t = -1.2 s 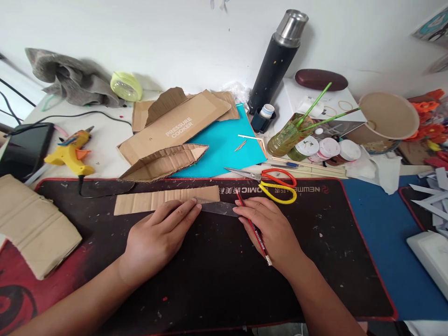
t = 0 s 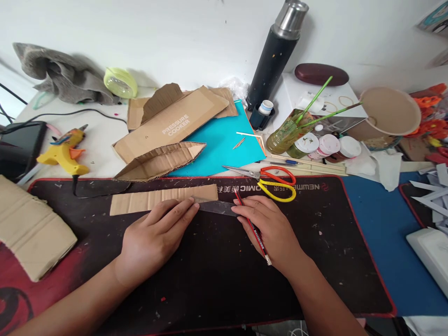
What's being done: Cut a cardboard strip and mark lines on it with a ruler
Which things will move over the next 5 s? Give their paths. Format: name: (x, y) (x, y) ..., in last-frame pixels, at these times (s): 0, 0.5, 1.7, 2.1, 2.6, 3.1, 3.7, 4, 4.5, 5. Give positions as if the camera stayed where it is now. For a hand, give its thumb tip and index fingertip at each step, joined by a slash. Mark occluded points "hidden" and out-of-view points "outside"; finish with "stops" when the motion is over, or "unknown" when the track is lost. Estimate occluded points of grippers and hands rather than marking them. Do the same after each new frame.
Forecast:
red pencil: (252, 227) (252, 227) (256, 205) (232, 189) (222, 191) (223, 191) (230, 197) (246, 201) (263, 207) (242, 226)
right hand: (242, 214)/(230, 210) (242, 215)/(229, 210) (231, 200)/(224, 211) (210, 182)/(207, 198) (198, 186)/(200, 201) (202, 185)/(200, 199) (210, 191)/(213, 210) (225, 193)/(224, 210) (243, 195)/(232, 203) (230, 218)/(222, 208)

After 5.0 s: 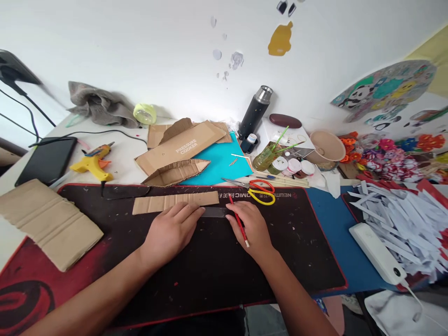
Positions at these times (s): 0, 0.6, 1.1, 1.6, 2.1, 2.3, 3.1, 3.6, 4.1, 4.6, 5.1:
narrow cardboard strip: (176, 201) (177, 203) (192, 211) (190, 231) (191, 233) (190, 234) (197, 239) (187, 224) (182, 215) stops
clear plastic ruler: (221, 213) (216, 224) (217, 243) (219, 248) (222, 252) (225, 248) (229, 232) (224, 234) (224, 229) (221, 216) (219, 218)
red pencil: (239, 219) (236, 239) (240, 256) (243, 260) (246, 264) (249, 262) (253, 253) (248, 253) (247, 248) (243, 230) (242, 231)
left hand: (194, 216)/(204, 209) (170, 211)/(177, 200) (188, 221)/(191, 201) (173, 235)/(200, 222) (177, 243)/(205, 236) (177, 245)/(206, 239) (194, 253)/(208, 240) (180, 233)/(197, 222) (177, 226)/(194, 213) stops
right hand: (230, 215)/(223, 207) (230, 230)/(221, 227) (233, 245)/(224, 243) (236, 249)/(227, 253) (240, 252)/(233, 261) (245, 249)/(236, 258) (247, 239)/(237, 245) (242, 239)/(233, 245) (241, 234)/(231, 240) (237, 218)/(230, 222) (237, 219)/(229, 223)

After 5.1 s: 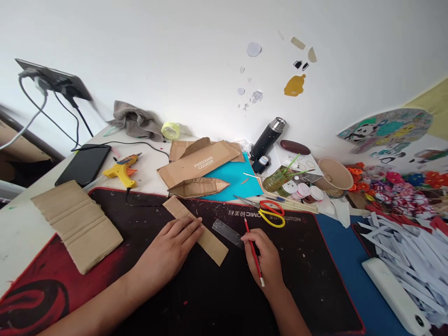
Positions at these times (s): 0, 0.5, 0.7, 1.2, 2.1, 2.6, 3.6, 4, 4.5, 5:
clear plastic ruler: (232, 235) (231, 235) (231, 236) (231, 236) (242, 218) (252, 204) (254, 211) stops
red pencil: (254, 251) (254, 252) (253, 251) (254, 252) (264, 232) (269, 215) stops
right hand: (249, 238)/(241, 242) (249, 238)/(241, 242) (248, 239)/(241, 242) (248, 239)/(241, 242) (251, 219)/(249, 222) (258, 199)/(255, 204) (258, 204)/(257, 207) stops

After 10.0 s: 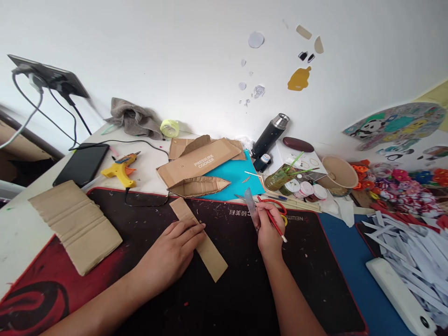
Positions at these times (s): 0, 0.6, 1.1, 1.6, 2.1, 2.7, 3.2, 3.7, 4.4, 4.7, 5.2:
narrow cardboard strip: (198, 238) (198, 238) (198, 238) (199, 238) (203, 247) (202, 249) (201, 249) (198, 256) (193, 254) stops
clear plastic ruler: (253, 211) (252, 210) (252, 210) (252, 210) (244, 213) (232, 215) (225, 222) (224, 230) (237, 212) stops
red pencil: (272, 218) (272, 219) (271, 219) (271, 219) (266, 220) (260, 224) (257, 226) (249, 223) (266, 209) stops
left hand: (191, 243)/(207, 236) (191, 243)/(207, 236) (191, 244)/(208, 235) (192, 243)/(207, 235) (193, 252)/(211, 245) (194, 252)/(209, 248) (194, 251)/(210, 247) (198, 264)/(209, 262) (199, 253)/(201, 264) stops
right hand: (258, 204)/(256, 208) (258, 205)/(256, 208) (258, 205)/(256, 207) (257, 205)/(256, 208) (254, 207)/(251, 210) (251, 213)/(245, 212) (248, 213)/(241, 212) (242, 215)/(235, 215) (257, 197)/(252, 197) stops

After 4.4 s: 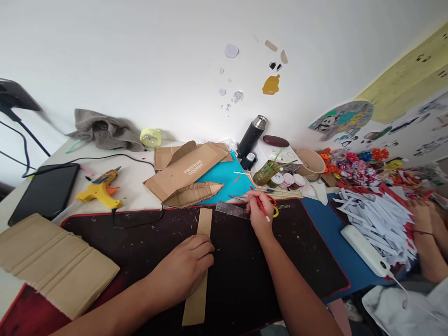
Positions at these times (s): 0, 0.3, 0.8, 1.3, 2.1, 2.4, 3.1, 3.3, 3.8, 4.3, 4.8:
left hand: (206, 259)/(210, 268) (204, 260)/(209, 269) (203, 260)/(208, 270) (202, 259)/(208, 269) (202, 260)/(209, 269) (203, 260)/(210, 269) (200, 247)/(202, 242) (197, 250)/(204, 245) (191, 253)/(209, 243) stops

